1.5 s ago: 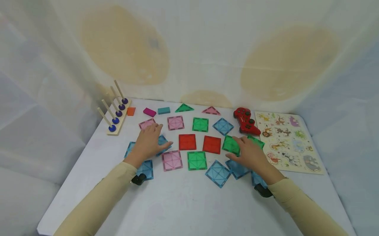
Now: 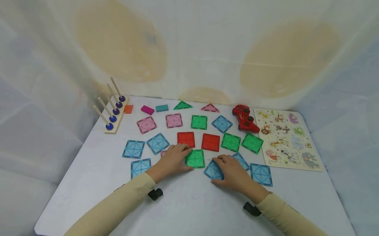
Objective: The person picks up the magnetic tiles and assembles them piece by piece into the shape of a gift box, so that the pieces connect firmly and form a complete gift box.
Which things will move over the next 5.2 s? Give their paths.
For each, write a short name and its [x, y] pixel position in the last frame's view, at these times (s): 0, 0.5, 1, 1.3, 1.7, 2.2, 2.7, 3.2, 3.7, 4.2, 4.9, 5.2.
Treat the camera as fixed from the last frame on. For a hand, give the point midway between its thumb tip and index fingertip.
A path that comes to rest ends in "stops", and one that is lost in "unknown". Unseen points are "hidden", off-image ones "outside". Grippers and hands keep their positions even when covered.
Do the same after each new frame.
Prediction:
left hand: [194, 159] [190, 161] [192, 163] [192, 162] [192, 163] [191, 162] [179, 157] [179, 161] [182, 163] [185, 163] stops
right hand: [213, 170] [210, 168] [209, 166] [209, 166] [208, 166] [204, 164] [203, 164] [203, 164] [203, 164] [202, 164] [209, 161] [224, 157]

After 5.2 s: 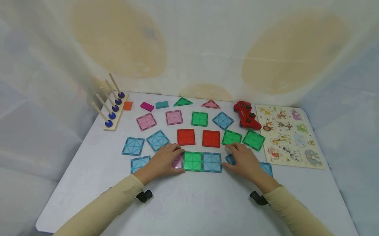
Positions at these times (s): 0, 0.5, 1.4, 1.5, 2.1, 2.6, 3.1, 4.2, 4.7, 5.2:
blue square magnetic tile: [263, 172] [263, 172] [263, 172] [263, 172] [263, 172] [263, 172] [263, 172] [260, 170] [244, 174] [239, 180]
right hand: [225, 155] [237, 159] [229, 165] [228, 164] [227, 163] [227, 163] [230, 164] [253, 171] [238, 175] [231, 181]

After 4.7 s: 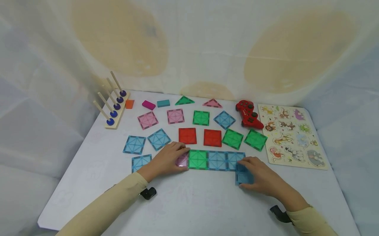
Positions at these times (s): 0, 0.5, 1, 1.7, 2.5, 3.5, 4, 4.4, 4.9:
blue square magnetic tile: [246, 174] [240, 180] stops
red square magnetic tile: [188, 136] [188, 136] [188, 136] [188, 136] [187, 136] [197, 146] [212, 169] [216, 177] [218, 180]
left hand: [190, 159] [190, 159] [190, 159] [190, 159] [185, 136] [197, 147] [212, 169] [216, 177] [218, 180]
right hand: [240, 175] [233, 180] [231, 183] [232, 171] [231, 167] stops

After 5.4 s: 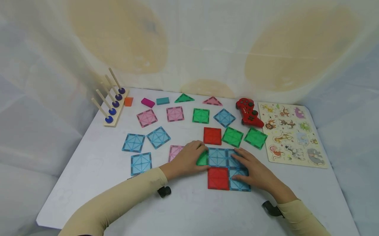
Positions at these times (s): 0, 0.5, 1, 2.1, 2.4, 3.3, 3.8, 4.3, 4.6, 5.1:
green square magnetic tile: [200, 157] [200, 157] [200, 157] hidden hidden hidden hidden hidden hidden [194, 141]
red square magnetic tile: [213, 136] [213, 136] [212, 135] [200, 155] [197, 161] [198, 156] [199, 158] [198, 158] [198, 154] [194, 139]
left hand: [210, 159] [205, 136] [209, 135] [197, 154] [195, 160] [197, 156] [196, 158] [195, 158] [195, 154] [192, 140]

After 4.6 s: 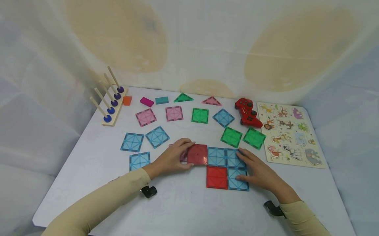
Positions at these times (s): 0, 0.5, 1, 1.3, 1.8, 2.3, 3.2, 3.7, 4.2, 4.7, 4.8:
red square magnetic tile: [197, 154] [193, 139] [193, 136] [192, 135] [190, 130] [191, 130] [184, 123] stops
left hand: [195, 154] [191, 139] [192, 135] [191, 135] [190, 131] [191, 132] [182, 124] [182, 137] [185, 139] [194, 144] [193, 145]

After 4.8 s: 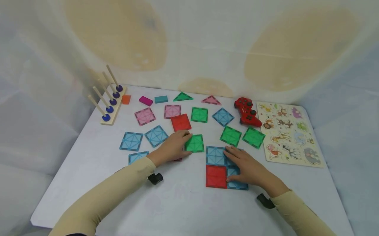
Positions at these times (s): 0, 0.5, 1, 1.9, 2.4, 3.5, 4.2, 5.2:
green square magnetic tile: [194, 144] [196, 152] stops
blue square magnetic tile: [156, 136] [156, 136] [156, 136] [156, 136] [156, 136] [160, 134] [193, 168] [195, 172]
left hand: [193, 144] [195, 152] [193, 153] [189, 152] [189, 151] [162, 134] [195, 166] [194, 171]

